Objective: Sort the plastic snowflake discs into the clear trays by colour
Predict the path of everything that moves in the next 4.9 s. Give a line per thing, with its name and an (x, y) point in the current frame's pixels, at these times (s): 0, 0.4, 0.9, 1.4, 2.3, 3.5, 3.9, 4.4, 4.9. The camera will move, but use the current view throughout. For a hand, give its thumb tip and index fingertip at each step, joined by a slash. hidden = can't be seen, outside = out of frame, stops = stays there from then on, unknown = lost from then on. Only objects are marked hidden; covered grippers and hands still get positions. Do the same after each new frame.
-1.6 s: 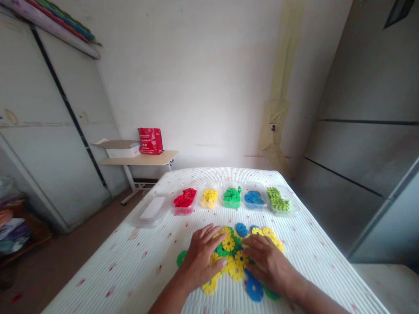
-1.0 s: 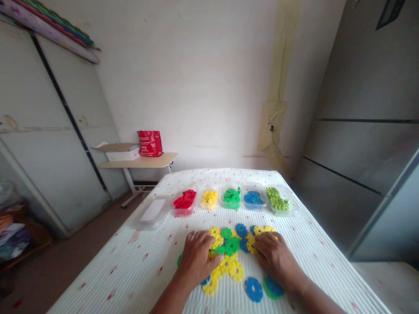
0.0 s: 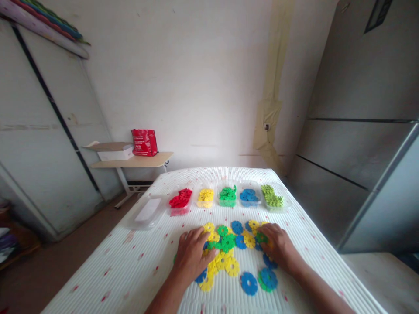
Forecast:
small green snowflake disc: (261, 238) (263, 241) (275, 263) (269, 275) (231, 199) hidden hidden hidden hidden
large green snowflake disc: (265, 283) (265, 283) (265, 283) (266, 280) (231, 201) hidden hidden hidden hidden
small green snowflake disc: (222, 230) (222, 230) (222, 230) (222, 230) (222, 230) (229, 225) (229, 237) (214, 241) (224, 248)
large green snowflake disc: (227, 242) (227, 242) (227, 242) (227, 242) (227, 242) (227, 242) (227, 242) (227, 242) (230, 253)
left hand: (212, 250)/(211, 235) (213, 249)/(211, 234) (213, 248)/(211, 234) (212, 247)/(212, 235) (205, 251)/(203, 228) (227, 227)/(228, 224) (226, 240)/(227, 238) (211, 241)/(213, 241) (222, 253)/(231, 248)
right hand: (265, 241)/(256, 230) (266, 247)/(257, 239) (278, 265)/(276, 272) (277, 282)/(266, 281) (237, 203)/(235, 202) (263, 228)/(265, 235) stops

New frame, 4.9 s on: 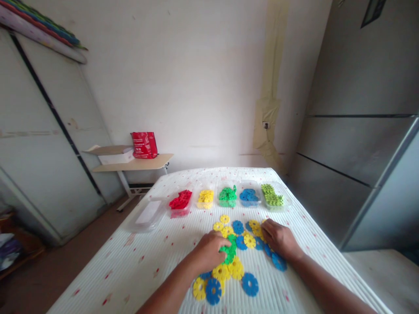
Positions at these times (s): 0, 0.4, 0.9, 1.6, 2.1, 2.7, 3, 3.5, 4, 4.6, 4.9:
small green snowflake disc: (225, 249) (224, 252) (224, 230) hidden hidden hidden hidden hidden hidden hidden hidden
large green snowflake disc: (228, 256) (227, 259) (223, 233) hidden hidden hidden hidden hidden hidden hidden hidden
small blue snowflake disc: (238, 227) (238, 227) (238, 227) (238, 227) (236, 226) (238, 215) (247, 196) hidden hidden hidden hidden
small yellow snowflake disc: hidden hidden (206, 244) (206, 244) (206, 244) (206, 244) (206, 244) (207, 244) (205, 239) (216, 226) (213, 224)
left hand: (222, 255)/(232, 249) (220, 257)/(230, 253) (223, 229)/(224, 224) (206, 217)/(210, 215) (193, 235)/(197, 233) (193, 235)/(197, 234) (192, 235)/(197, 234) (201, 242)/(202, 238) (202, 240)/(204, 238) (213, 229)/(216, 225) (211, 223)/(210, 221)
right hand: (264, 228)/(265, 236) (263, 228)/(265, 236) (263, 228)/(265, 236) (264, 226)/(263, 233) (237, 230)/(235, 222) (241, 217)/(235, 215) (252, 192)/(247, 182) (269, 224)/(268, 228) (266, 224)/(266, 229) (265, 226)/(263, 230) (264, 227)/(263, 232)

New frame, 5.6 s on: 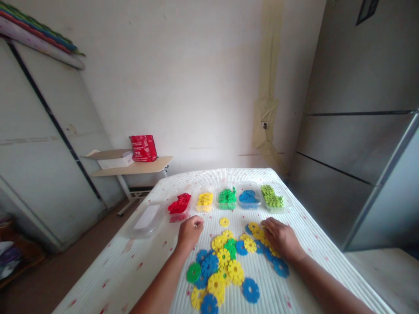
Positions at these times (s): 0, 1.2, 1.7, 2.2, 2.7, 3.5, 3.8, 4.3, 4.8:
small blue snowflake disc: (249, 230) (251, 228) (260, 240) (261, 234) (248, 197) hidden hidden hidden hidden
large blue snowflake disc: (259, 247) (259, 247) (260, 245) (259, 238) (248, 199) hidden hidden hidden hidden
yellow snowflake disc: (218, 242) (218, 242) (218, 242) (218, 242) (218, 242) (218, 242) (218, 241) (213, 232) (205, 201)
left hand: (200, 224)/(203, 224) (193, 238)/(197, 237) (192, 239)/(197, 238) (192, 239)/(197, 238) (193, 238)/(197, 238) (195, 240)/(200, 239) (213, 242)/(210, 242) (211, 232)/(208, 232) (201, 205)/(200, 199)
right hand: (265, 227)/(262, 229) (253, 229)/(250, 227) (269, 243)/(255, 238) (266, 238)/(261, 237) (250, 192)/(250, 188) (273, 227)/(272, 232) stops

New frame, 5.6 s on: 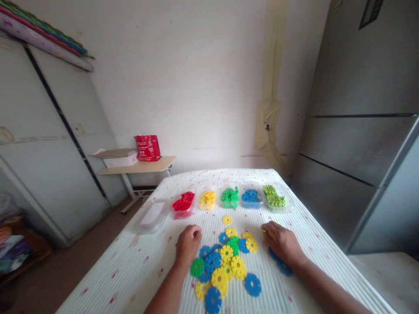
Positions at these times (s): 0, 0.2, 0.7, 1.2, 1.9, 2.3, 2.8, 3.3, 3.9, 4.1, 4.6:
small yellow snowflake disc: (227, 220) (227, 220) (227, 220) (227, 220) (227, 220) (227, 220) (227, 220) (227, 220) (222, 219) (226, 226) (227, 229)
large green snowflake disc: (234, 247) (234, 247) (234, 247) (235, 248) (234, 241) (232, 198) (229, 197) hidden hidden hidden hidden
left hand: (197, 233)/(201, 232) (197, 233)/(201, 232) (197, 233)/(201, 233) (197, 233)/(202, 233) (198, 234)/(202, 233) (198, 234)/(202, 233) (198, 234)/(202, 234) (221, 226)/(224, 218) (221, 220)/(223, 217) (224, 229)/(228, 223) (224, 233)/(225, 227)
right hand: (266, 232)/(262, 233) (250, 239)/(245, 234) (236, 253)/(231, 243) (241, 248)/(236, 245) (239, 244)/(238, 246) (236, 202)/(235, 198) (255, 222)/(252, 225) (272, 228)/(269, 232) (269, 228)/(267, 234) stops

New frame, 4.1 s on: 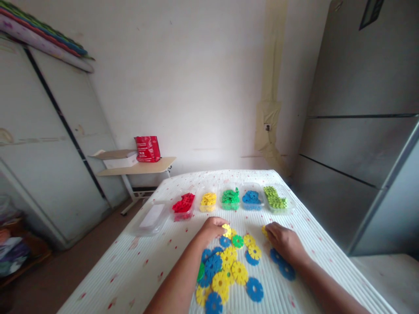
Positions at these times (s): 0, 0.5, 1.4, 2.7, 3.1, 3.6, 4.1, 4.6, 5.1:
small yellow snowflake disc: (226, 229) (228, 231) (209, 198) hidden hidden hidden hidden hidden hidden
small yellow snowflake disc: (230, 234) (228, 235) (209, 200) hidden hidden hidden hidden hidden hidden
left hand: (224, 231)/(228, 225) (224, 235)/(226, 229) (201, 231)/(205, 232) (197, 234)/(200, 233) stops
right hand: (269, 230)/(267, 235) (269, 230)/(267, 236) (282, 224)/(278, 227) (279, 226)/(278, 226) (275, 226)/(273, 224) (238, 244)/(236, 242) (238, 243)/(238, 241) stops

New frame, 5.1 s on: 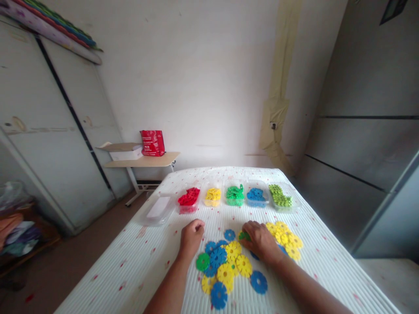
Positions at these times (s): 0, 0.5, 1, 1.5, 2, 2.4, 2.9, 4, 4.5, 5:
small green snowflake disc: (244, 235) (247, 235) (211, 251) (200, 258) (232, 193) (233, 194) hidden hidden hidden hidden
large green snowflake disc: (203, 262) (203, 262) (203, 262) (198, 264) (231, 196) (233, 197) hidden hidden hidden hidden
pile of yellow and blue snowflake discs: (228, 263) (228, 263) (228, 263) (228, 263) (228, 263) (228, 263) (234, 264) (237, 252) stops
small yellow snowflake disc: hidden hidden hidden hidden hidden hidden hidden (234, 219) (233, 218) (223, 224)
left hand: (202, 227)/(205, 227) (201, 227)/(204, 226) (200, 225)/(200, 223) (198, 223)/(197, 220) (198, 223)/(198, 222) (206, 230)/(206, 222) (231, 312)/(228, 246) (222, 225)/(229, 216) (233, 221)/(232, 216) (221, 224)/(224, 220)
right hand: (244, 238)/(245, 237) (248, 237)/(248, 236) (219, 253)/(208, 247) (205, 260)/(201, 255) (233, 207)/(233, 201) (273, 222)/(272, 218) (263, 233)/(261, 221) (250, 271)/(244, 234) (257, 214)/(252, 211) (256, 215)/(251, 215)

